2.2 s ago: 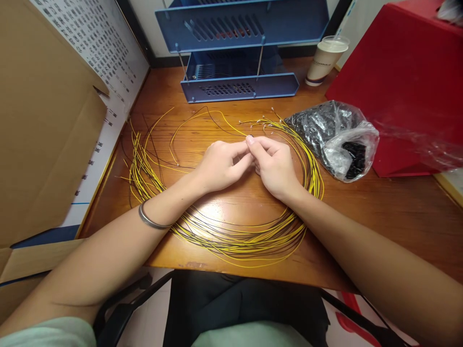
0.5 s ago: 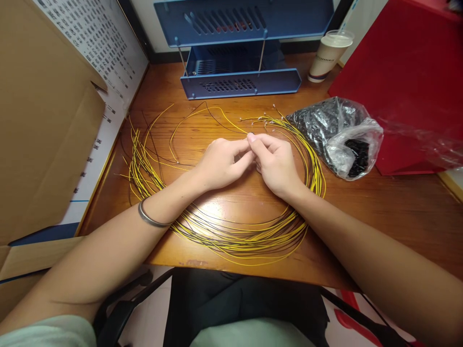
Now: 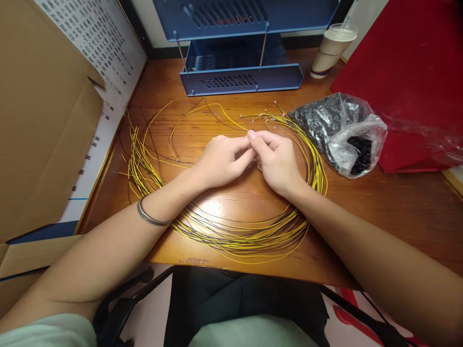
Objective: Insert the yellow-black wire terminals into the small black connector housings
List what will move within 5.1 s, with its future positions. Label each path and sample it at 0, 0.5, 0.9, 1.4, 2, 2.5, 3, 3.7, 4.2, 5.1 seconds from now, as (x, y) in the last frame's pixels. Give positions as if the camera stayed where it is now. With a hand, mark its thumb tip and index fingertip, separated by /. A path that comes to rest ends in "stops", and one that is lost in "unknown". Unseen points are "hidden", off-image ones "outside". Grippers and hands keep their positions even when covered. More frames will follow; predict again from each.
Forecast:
right hand: (246, 128)/(249, 151) (246, 127)/(249, 152) (246, 127)/(249, 152) (244, 127)/(248, 152) (244, 128)/(248, 152) (244, 127)/(248, 153) (244, 128)/(249, 153) (248, 126)/(253, 154) (254, 123)/(240, 136) (257, 120)/(242, 132)

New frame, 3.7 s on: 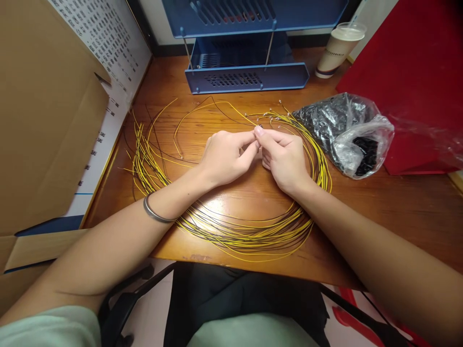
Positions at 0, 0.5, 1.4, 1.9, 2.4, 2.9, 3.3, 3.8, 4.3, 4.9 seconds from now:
right hand: (255, 124)/(258, 152) (260, 121)/(245, 135) (264, 118)/(246, 131) (258, 122)/(244, 136) (261, 122)/(245, 134) (259, 122)/(244, 135) (262, 118)/(245, 134) (263, 116)/(245, 133) (267, 114)/(246, 130) (256, 123)/(244, 141)

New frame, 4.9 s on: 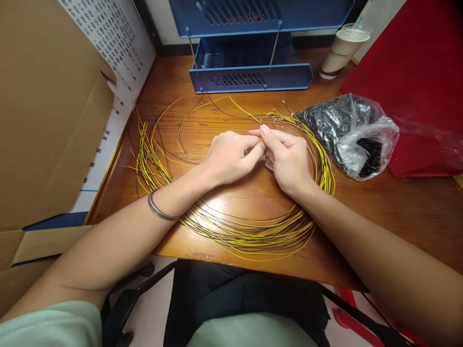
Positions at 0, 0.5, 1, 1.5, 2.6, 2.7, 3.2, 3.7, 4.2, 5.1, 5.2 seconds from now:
yellow-black wire pair: (236, 104) (236, 101) (231, 105) (224, 111) (226, 108) (227, 111) (230, 109) (232, 104) (231, 103) (228, 103) (227, 103)
right hand: (261, 122)/(247, 140) (266, 121)/(247, 135) (259, 124)/(247, 143) (262, 122)/(247, 139) (258, 125)/(244, 144) (257, 126)/(246, 145) (258, 122)/(244, 140) (263, 121)/(247, 133) (269, 118)/(248, 133) stops

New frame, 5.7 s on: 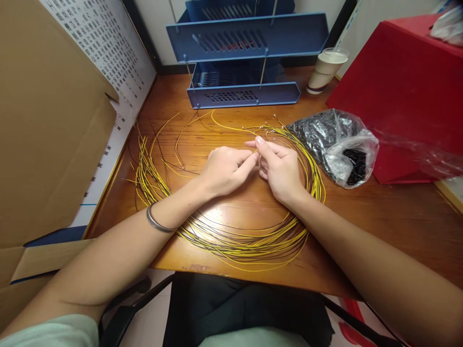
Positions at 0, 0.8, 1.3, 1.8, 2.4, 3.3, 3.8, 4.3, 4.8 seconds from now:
yellow-black wire pair: (219, 124) (208, 135) (205, 139) (205, 140) (204, 133) (201, 153) (203, 153) (198, 158) (202, 129)
right hand: (258, 135)/(243, 148) (251, 139)/(241, 152) (251, 138)/(241, 152) (252, 137)/(241, 150) (260, 133)/(242, 147) (254, 137)/(241, 150) (252, 138)/(241, 149) (249, 141)/(242, 152) unknown

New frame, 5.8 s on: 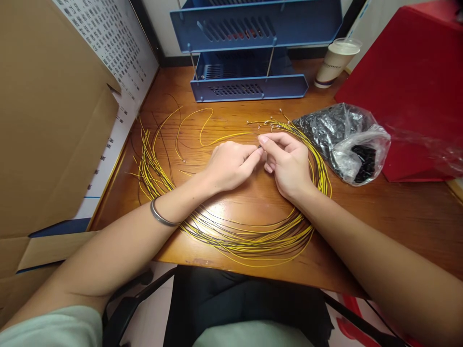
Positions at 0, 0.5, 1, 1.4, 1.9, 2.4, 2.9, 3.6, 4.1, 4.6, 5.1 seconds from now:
yellow-black wire pair: (204, 146) (204, 136) (204, 150) (204, 150) (204, 152) stops

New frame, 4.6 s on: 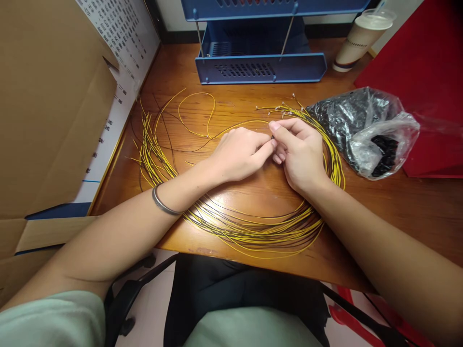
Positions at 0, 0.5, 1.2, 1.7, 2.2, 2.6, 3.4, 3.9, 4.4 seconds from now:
right hand: (267, 117)/(275, 130) (266, 118)/(273, 131) (265, 118)/(272, 133) (263, 119)/(271, 134) (262, 120)/(271, 134) (262, 122)/(269, 136) (259, 124)/(267, 140) stops

